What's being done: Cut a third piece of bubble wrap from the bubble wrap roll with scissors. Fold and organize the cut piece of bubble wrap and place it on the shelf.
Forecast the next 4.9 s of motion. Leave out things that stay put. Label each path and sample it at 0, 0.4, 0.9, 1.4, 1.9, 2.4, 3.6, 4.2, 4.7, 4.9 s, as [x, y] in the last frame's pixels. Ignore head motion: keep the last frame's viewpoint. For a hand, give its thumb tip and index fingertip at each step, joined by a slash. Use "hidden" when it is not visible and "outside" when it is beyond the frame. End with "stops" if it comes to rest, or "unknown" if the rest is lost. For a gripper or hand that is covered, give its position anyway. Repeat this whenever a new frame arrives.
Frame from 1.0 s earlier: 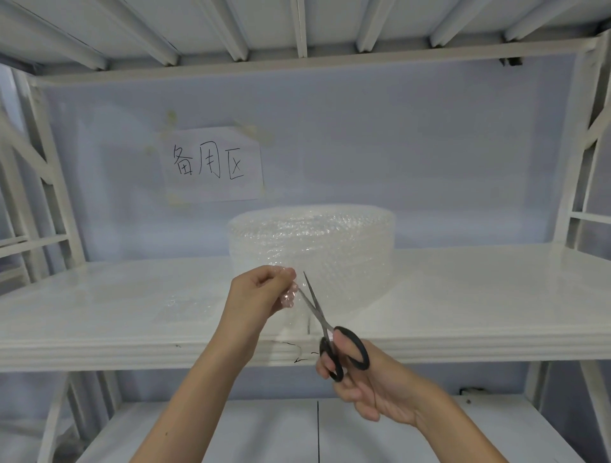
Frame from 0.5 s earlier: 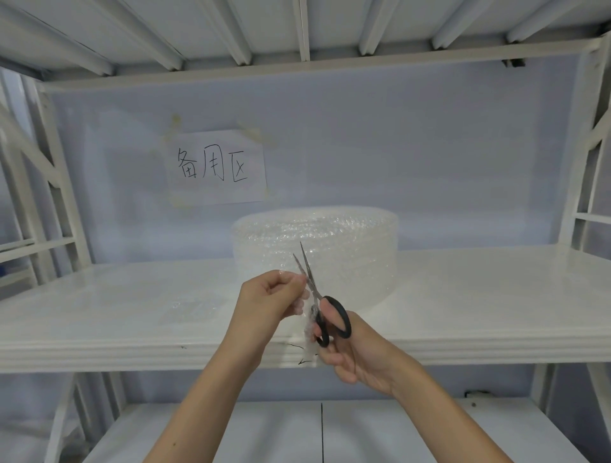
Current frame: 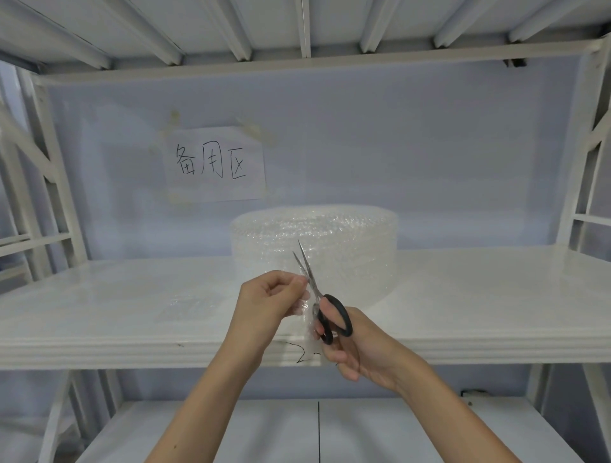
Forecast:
black-handled scissors: [319, 299] [317, 294] [316, 279] [399, 253] [426, 285] hidden [416, 299] stops
small piece of clear bubble wrap: [304, 313] [304, 319] [316, 334] [284, 312] [284, 307] [267, 312] [233, 314] [225, 310] [200, 312] [176, 311]
left hand: [303, 278]/[307, 285] [304, 284]/[306, 291] [309, 299]/[312, 307] [278, 284]/[284, 288] [277, 280]/[280, 290] [262, 285]/[259, 299] [227, 314]/[236, 303] [217, 315]/[233, 306] [198, 321]/[195, 294] [171, 317]/[172, 310]
right hand: [317, 301]/[315, 330] [310, 297]/[318, 329] [305, 282]/[314, 314] [379, 271]/[380, 289] [428, 294]/[434, 306] [357, 276]/[366, 288] [239, 292]/[236, 291] [242, 290]/[234, 284] [219, 298]/[221, 294] [196, 296]/[198, 291]

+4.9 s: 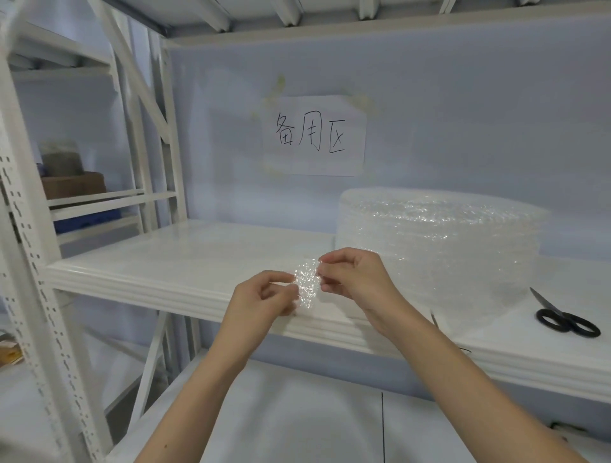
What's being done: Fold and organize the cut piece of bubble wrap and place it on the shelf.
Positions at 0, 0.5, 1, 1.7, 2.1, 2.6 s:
small piece of clear bubble wrap: [306, 283] [253, 257] [261, 270] [277, 274] [274, 275] [280, 271]
left hand: [295, 288]/[296, 280] [243, 258]/[245, 259] [250, 266]/[248, 272] [249, 263]/[250, 272] [241, 261]/[245, 271] [246, 265]/[258, 262]
right hand: [318, 270]/[319, 265] [263, 246]/[264, 245] [274, 259]/[272, 258] [325, 280]/[322, 268] [316, 279]/[315, 269] [310, 290]/[305, 266]

